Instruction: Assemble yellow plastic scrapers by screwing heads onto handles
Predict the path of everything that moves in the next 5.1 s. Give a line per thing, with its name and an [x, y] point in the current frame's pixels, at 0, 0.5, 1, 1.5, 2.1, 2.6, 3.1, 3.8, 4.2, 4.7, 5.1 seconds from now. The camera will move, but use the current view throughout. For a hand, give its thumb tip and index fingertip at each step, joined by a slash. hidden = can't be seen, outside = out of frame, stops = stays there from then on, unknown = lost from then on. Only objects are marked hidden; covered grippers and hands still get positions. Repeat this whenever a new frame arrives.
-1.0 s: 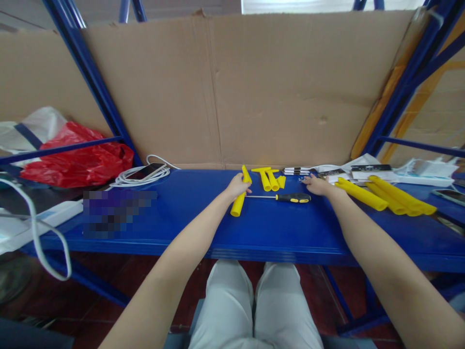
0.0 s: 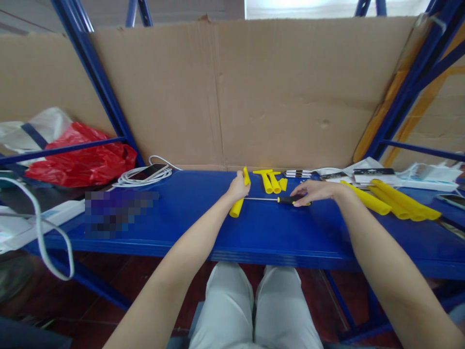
black and yellow screwdriver: [284, 200] [295, 180] [308, 168] [308, 168] [307, 168] [307, 170] [305, 178] stops
right hand: [293, 204]/[291, 200] [305, 180]/[300, 174] [318, 170]/[315, 165] [317, 170]/[315, 166] [317, 170]/[315, 166] [315, 172]/[313, 169] [312, 182]/[308, 180] stops

